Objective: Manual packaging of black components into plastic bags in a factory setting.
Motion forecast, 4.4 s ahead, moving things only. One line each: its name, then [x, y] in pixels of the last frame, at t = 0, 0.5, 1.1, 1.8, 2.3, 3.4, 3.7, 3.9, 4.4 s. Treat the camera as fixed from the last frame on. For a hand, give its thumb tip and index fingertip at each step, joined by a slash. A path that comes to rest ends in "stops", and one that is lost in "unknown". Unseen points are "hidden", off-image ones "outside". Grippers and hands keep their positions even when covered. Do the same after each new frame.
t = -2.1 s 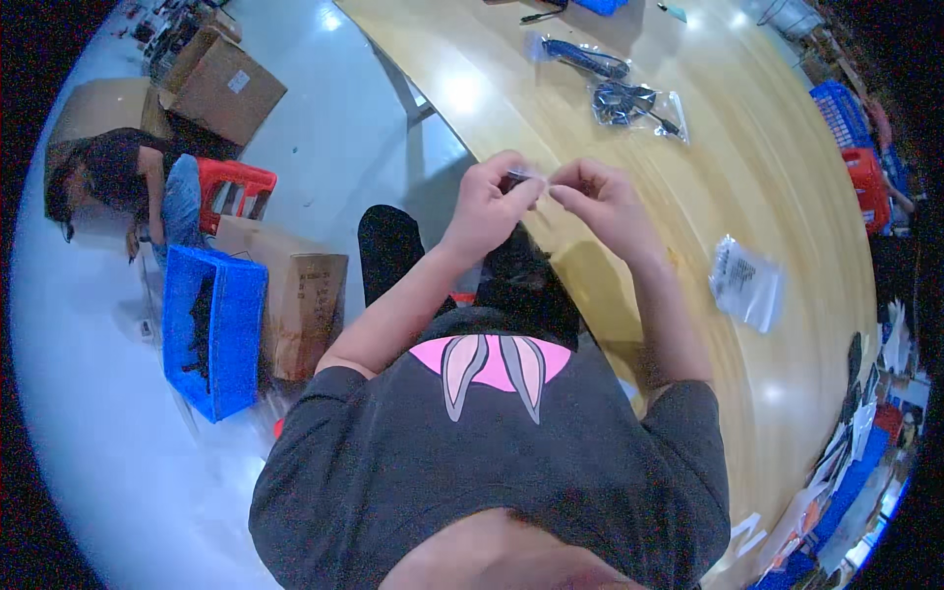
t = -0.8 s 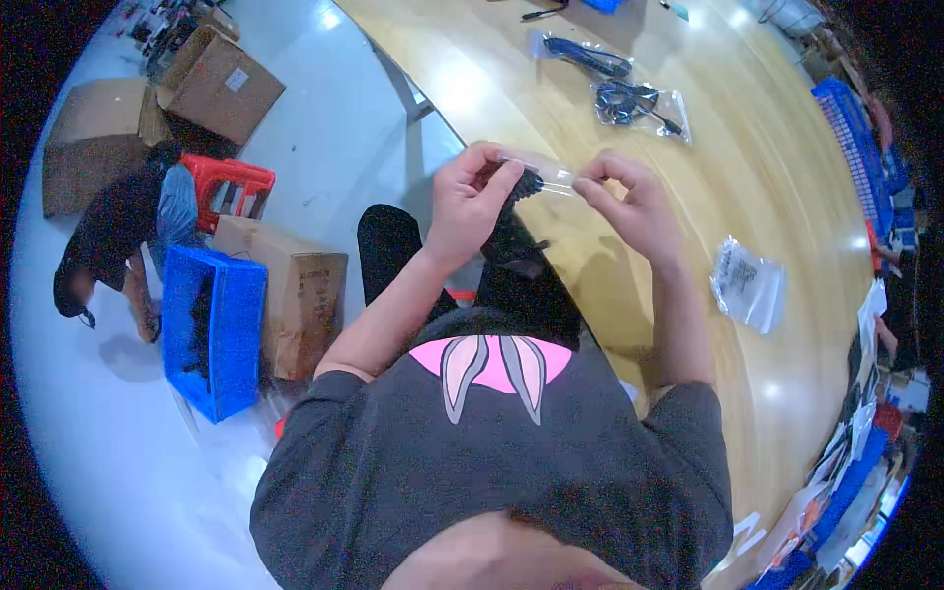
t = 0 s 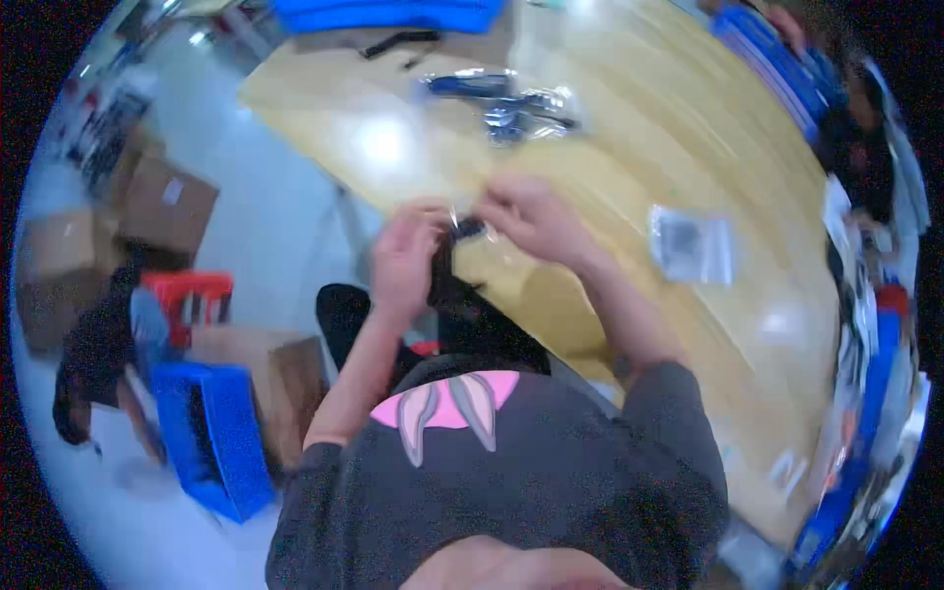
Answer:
clear bag with black coiled cable: [460, 254] [569, 117] stops
clear zip plastic bag: hidden [676, 237] [573, 178] [354, 235] [385, 278] [363, 258] stops
left hand: [424, 221]/[432, 212] [428, 222]/[435, 208] [484, 256]/[453, 196] [299, 264]/[271, 252] [374, 269]/[372, 269] [350, 264]/[353, 275] [348, 261]/[349, 273] [342, 264]/[346, 272] [346, 261]/[351, 263]
right hand: [481, 204]/[490, 206] [698, 209]/[707, 206] [630, 182]/[628, 172] [410, 198]/[399, 210] [378, 273]/[390, 263] [370, 253]/[374, 253] [360, 255]/[355, 251] [363, 252]/[355, 248] [355, 254]/[351, 250]

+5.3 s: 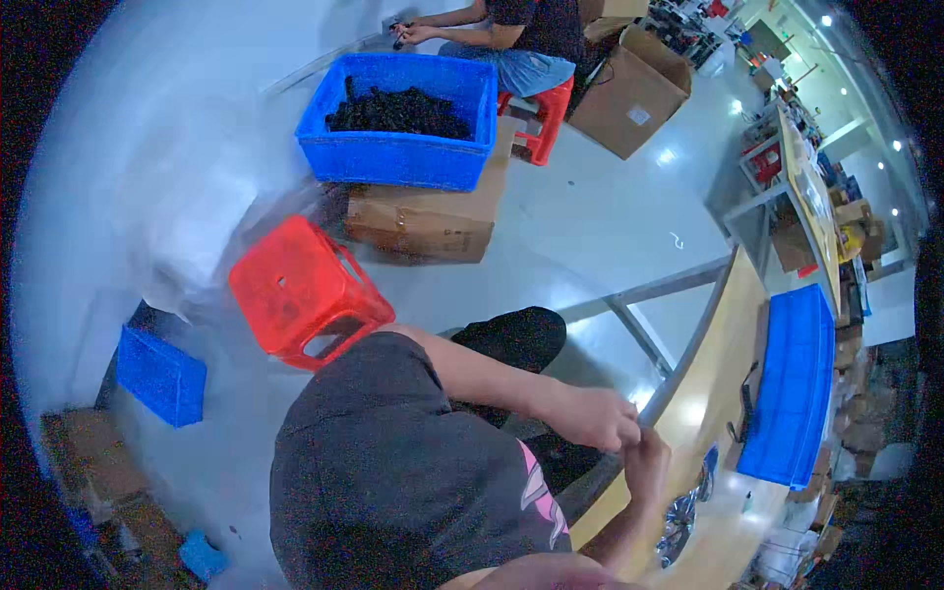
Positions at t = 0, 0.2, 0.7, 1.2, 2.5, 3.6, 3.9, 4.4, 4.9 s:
clear zip plastic bag: [619, 453] [612, 453] [594, 415] [600, 400] [593, 402] [595, 400] [593, 440] [581, 454] [597, 449]
black coiled cable: [746, 407] [746, 407] [746, 407] [739, 403] [648, 380] [639, 419] [623, 440] [616, 443] [594, 450]
left hand: [601, 449]/[608, 442] [583, 450]/[587, 442] [580, 409]/[581, 403] [589, 398]/[590, 393] [622, 374]/[627, 367] [608, 383]/[611, 386] [600, 429]/[606, 437] [592, 437]/[599, 437] [622, 429]/[626, 428]
right hand: [629, 439]/[630, 438] [630, 438]/[629, 436] [686, 451]/[689, 446] [734, 429]/[749, 414] [656, 380]/[641, 369] [628, 443]/[636, 423] [612, 457]/[615, 440] [618, 455]/[624, 439] [615, 458]/[622, 443]

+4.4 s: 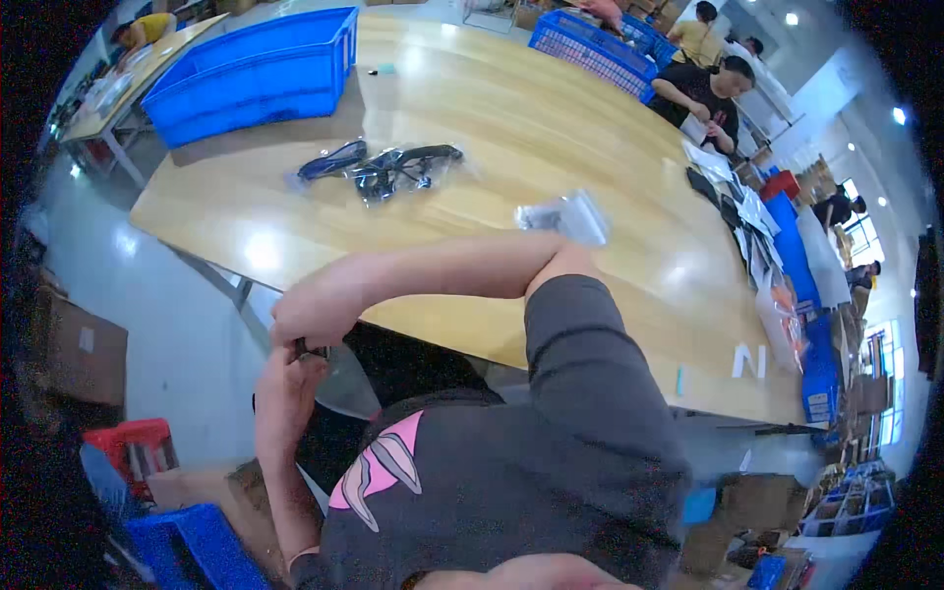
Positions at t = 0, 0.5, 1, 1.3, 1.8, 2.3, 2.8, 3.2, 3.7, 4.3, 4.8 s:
clear zip plastic bag: [336, 379] [319, 378] [351, 385] [349, 361] [317, 372] [312, 385] [320, 384] [320, 387] [299, 378] [312, 386] [390, 289]
black coiled cable: [307, 351] [321, 378] [357, 390] [353, 361] [311, 424] [306, 435] [313, 434] [310, 437] [290, 428] [289, 434] [389, 299]
left hand: [316, 375]/[314, 363] [288, 362]/[285, 356] [296, 347]/[296, 341] [298, 338]/[304, 334] [285, 379]/[281, 375] [280, 390]/[277, 391] [290, 380]/[288, 380] [290, 383]/[286, 383] [262, 386]/[262, 385] [275, 387]/[274, 386] [313, 356]/[314, 342]
right hand: [316, 345]/[302, 340] [318, 352]/[303, 347] [325, 367]/[318, 360] [335, 347]/[322, 335] [316, 319]/[325, 321] [302, 347]/[305, 343] [306, 352]/[306, 346] [314, 344]/[314, 337] [322, 315]/[325, 311] [336, 352]/[324, 347] [411, 229]/[396, 249]

